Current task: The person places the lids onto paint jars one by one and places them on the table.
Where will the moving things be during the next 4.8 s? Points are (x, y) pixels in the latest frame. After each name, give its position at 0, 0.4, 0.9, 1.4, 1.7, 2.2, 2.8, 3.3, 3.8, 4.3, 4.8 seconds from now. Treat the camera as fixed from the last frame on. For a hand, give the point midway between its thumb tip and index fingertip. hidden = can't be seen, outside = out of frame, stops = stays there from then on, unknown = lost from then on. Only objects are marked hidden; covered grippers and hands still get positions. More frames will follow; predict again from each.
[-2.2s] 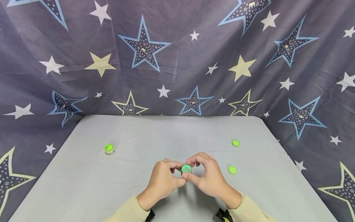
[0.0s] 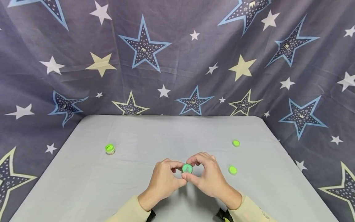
paint jar with dark green lid: (187, 170) (186, 168) (176, 161) (158, 155) (144, 155) (122, 158) (119, 163) stops
left hand: (182, 172) (183, 171) (174, 163) (156, 157) (142, 156) (121, 159) (117, 165) (119, 160) (112, 150) (105, 147) (107, 149)
right hand: (180, 170) (181, 165) (186, 160) (192, 159) (196, 160) (201, 158) (205, 158) (208, 159) (212, 160) (217, 159) (219, 159)

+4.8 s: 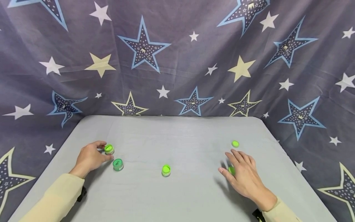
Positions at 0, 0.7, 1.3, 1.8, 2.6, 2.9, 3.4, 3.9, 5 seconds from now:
lime green paint jar: (109, 149) (109, 149) (108, 147) (116, 146) (128, 149) (130, 151) (136, 153) (142, 157) (153, 162)
lime green lid: (231, 171) (231, 171) (231, 171) (231, 171) (232, 171) (232, 171) (230, 168) (227, 167) (221, 164)
left hand: (106, 150) (106, 151) (106, 148) (114, 146) (126, 150) (129, 150) (135, 154) (140, 158) (152, 163)
right hand: (218, 160) (222, 162) (225, 163) (226, 169) (225, 171) (226, 171) (224, 168) (220, 166) (214, 164)

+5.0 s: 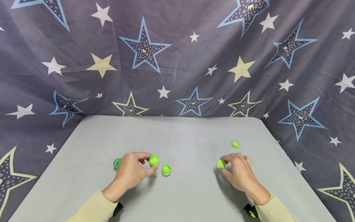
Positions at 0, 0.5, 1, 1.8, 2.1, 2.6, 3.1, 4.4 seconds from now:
lime green paint jar: (154, 161) (160, 164) (166, 168) (175, 173) (177, 175) (181, 176) (183, 177) (183, 178)
lime green lid: (221, 163) (217, 163) (214, 163) (207, 164) (205, 165) (200, 167) (195, 169) (186, 174)
left hand: (152, 162) (159, 166) (165, 170) (173, 176) (175, 177) (179, 179) (181, 179) (182, 179)
right hand: (214, 164) (211, 163) (207, 164) (201, 165) (198, 166) (193, 168) (189, 170) (180, 176)

